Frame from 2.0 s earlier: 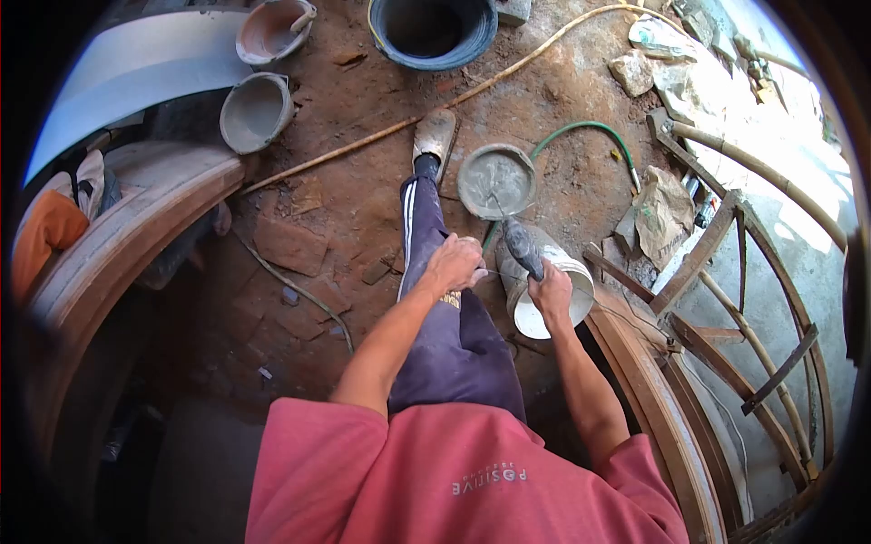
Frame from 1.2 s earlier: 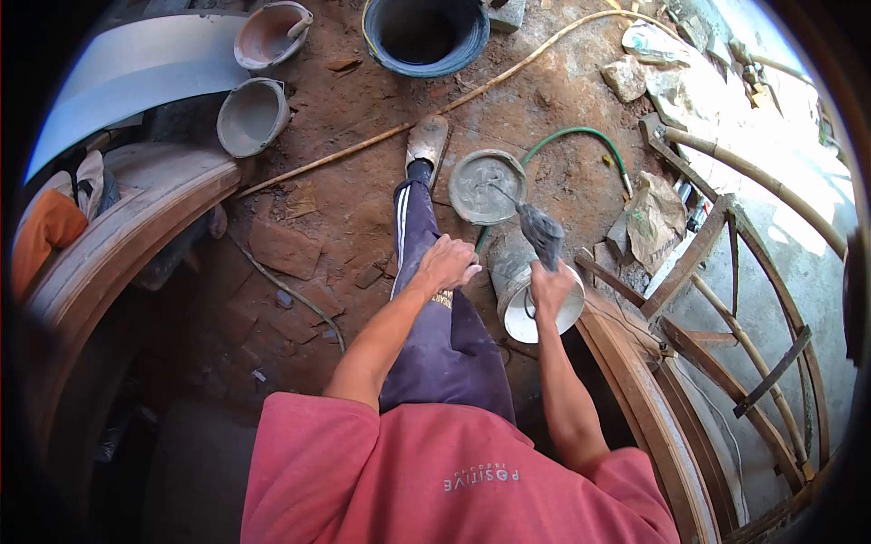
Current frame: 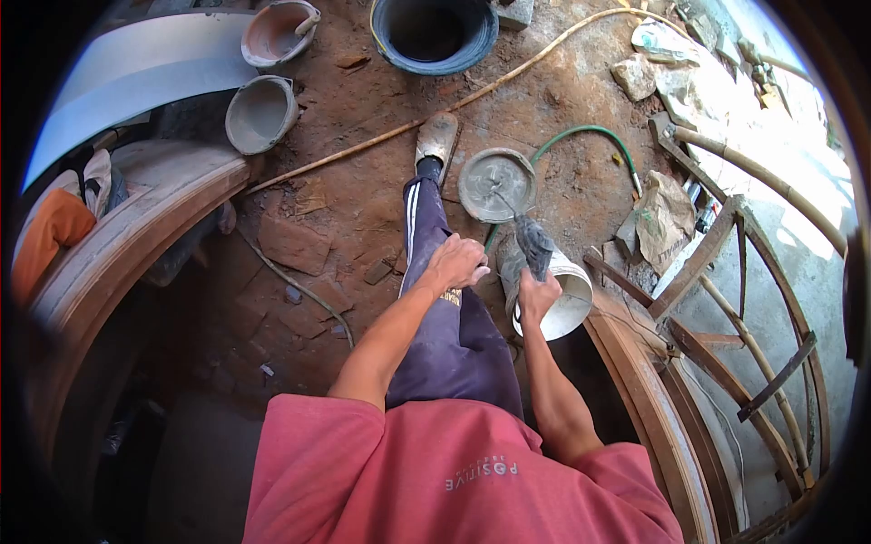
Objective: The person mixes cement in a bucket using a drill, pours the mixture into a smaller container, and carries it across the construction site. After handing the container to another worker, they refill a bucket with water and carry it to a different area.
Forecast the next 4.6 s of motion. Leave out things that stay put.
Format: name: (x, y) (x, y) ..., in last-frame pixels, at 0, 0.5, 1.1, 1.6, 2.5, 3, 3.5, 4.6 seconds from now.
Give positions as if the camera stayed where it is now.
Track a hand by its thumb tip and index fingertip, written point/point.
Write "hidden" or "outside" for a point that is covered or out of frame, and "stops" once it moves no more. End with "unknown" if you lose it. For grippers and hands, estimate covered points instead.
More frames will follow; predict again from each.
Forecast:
dark electric drill with mixing paddle: (532, 245) (543, 230) (504, 231) (538, 244) (519, 234) stops
left hand: (486, 269)/(480, 261) (486, 261)/(482, 250) (486, 265)/(481, 252) (508, 278)/(504, 278) (549, 253)/(543, 257) (555, 255)/(547, 259) stops
right hand: (532, 268)/(537, 269) (536, 251)/(540, 255) (515, 259)/(521, 240) (543, 268)/(550, 263) (526, 258)/(541, 263) stops

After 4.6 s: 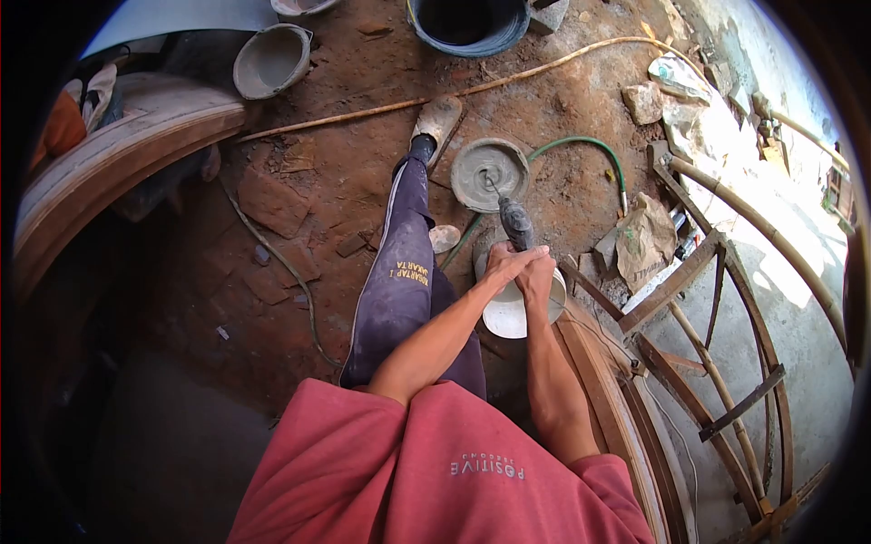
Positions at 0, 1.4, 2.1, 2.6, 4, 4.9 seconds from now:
dark electric drill with mixing paddle: (516, 223) (518, 221) (521, 213) (521, 210) (531, 211) (533, 218)

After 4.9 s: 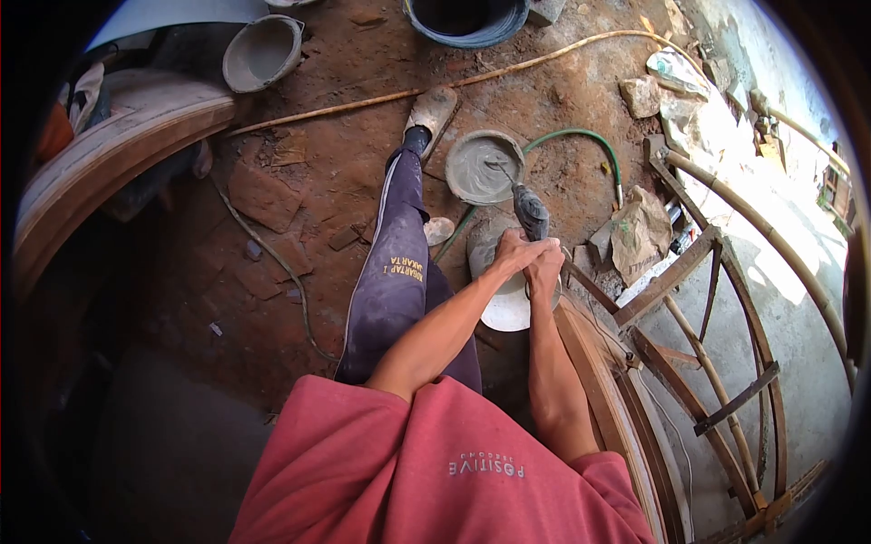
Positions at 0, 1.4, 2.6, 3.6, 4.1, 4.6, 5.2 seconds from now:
dark electric drill with mixing paddle: (531, 212) (513, 227) (512, 229) (506, 228) (511, 214) (500, 205) (509, 208)
left hand: (554, 240)/(540, 246) (541, 250)/(530, 257) (539, 252)/(528, 264) (536, 252)/(523, 261) (538, 238)/(519, 247) (529, 227)/(513, 236) (538, 233)/(519, 247)
right hand: (527, 237)/(537, 248) (515, 252)/(527, 258) (511, 256)/(524, 264) (508, 254)/(521, 262) (507, 238)/(516, 247) (494, 228)/(505, 238) (509, 235)/(521, 251)

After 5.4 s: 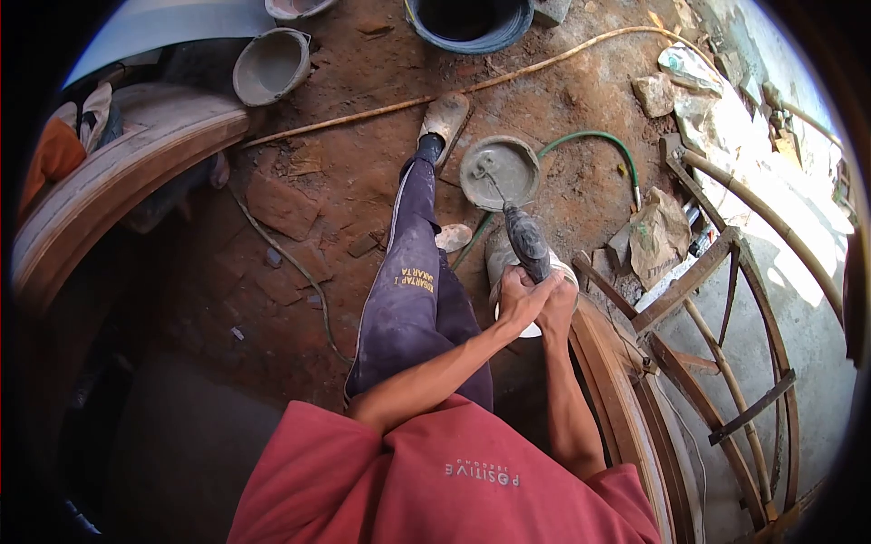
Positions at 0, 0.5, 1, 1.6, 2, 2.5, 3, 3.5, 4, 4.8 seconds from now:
dark electric drill with mixing paddle: (527, 242) (500, 211) (514, 233) (539, 247) (517, 211) (524, 212) (520, 227) (518, 243) (517, 240) (545, 231)
left hand: (557, 270)/(542, 282) (525, 233)/(520, 237) (541, 256)/(530, 262) (562, 280)/(534, 276) (542, 232)/(532, 245) (550, 237)/(534, 246) (543, 254)/(532, 260) (539, 265)/(531, 272) (542, 261)/(532, 267) (564, 258)/(550, 263)
right hand: (531, 269)/(543, 282) (496, 239)/(511, 246) (515, 262)/(526, 267) (534, 274)/(548, 288) (516, 237)/(532, 247) (518, 237)/(529, 250) (516, 248)/(527, 259) (511, 268)/(522, 275) (513, 263)/(525, 272) (540, 254)/(550, 266)

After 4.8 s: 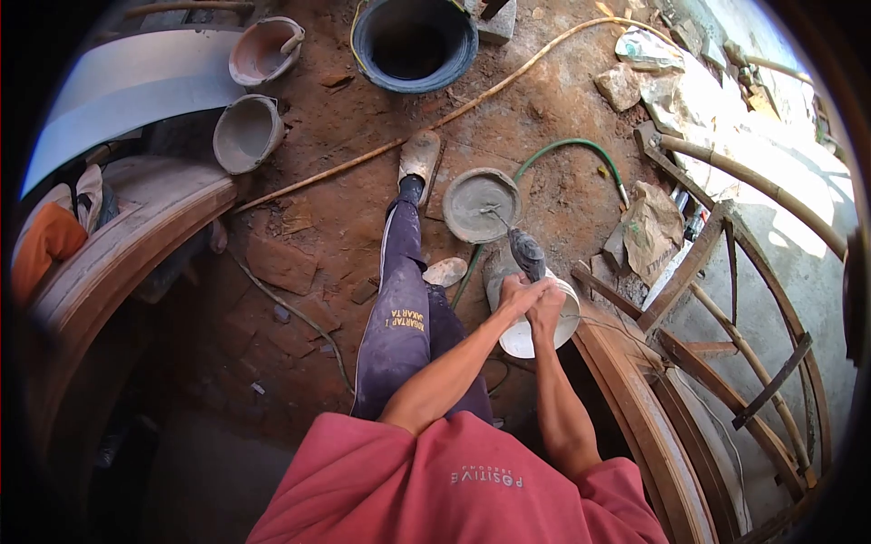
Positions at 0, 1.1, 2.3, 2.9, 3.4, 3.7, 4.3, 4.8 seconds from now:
dark electric drill with mixing paddle: (527, 253) (502, 244) (511, 254) stops
left hand: (549, 277)/(536, 284) (527, 265)/(509, 273) (539, 276)/(522, 286) stops
right hand: (526, 276)/(538, 286) (500, 270)/(511, 281) (511, 278)/(525, 288) stops

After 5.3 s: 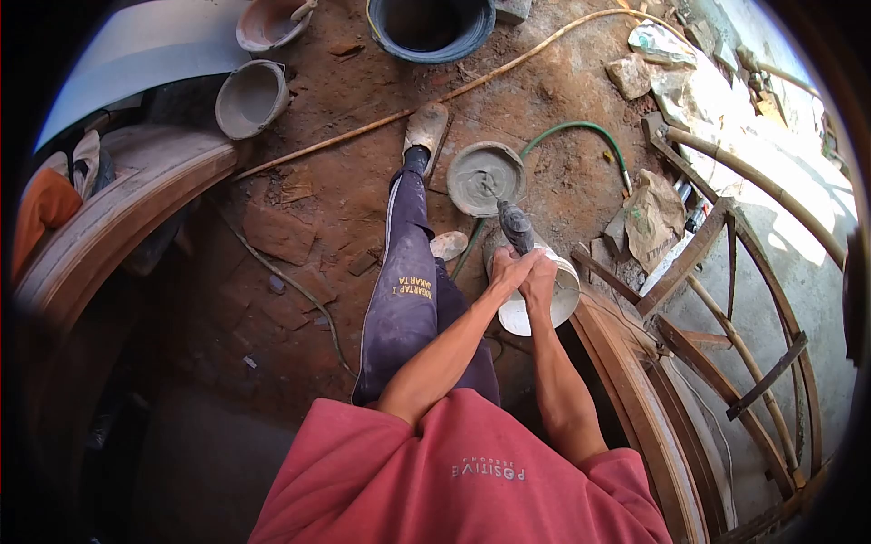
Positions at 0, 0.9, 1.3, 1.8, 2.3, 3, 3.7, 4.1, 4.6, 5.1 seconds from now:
dark electric drill with mixing paddle: (516, 227) (514, 227) (515, 226) (517, 224) (518, 217) (520, 213) (528, 212) (533, 216) (532, 227) (527, 233)
right hand: (515, 252)/(527, 260) (513, 249)/(523, 260) (515, 251)/(524, 259) (518, 247)/(525, 256) (519, 239)/(529, 250) (523, 238)/(531, 247) (530, 237)/(536, 248) (535, 241)/(543, 252) (531, 253)/(541, 260) (527, 257)/(537, 266)

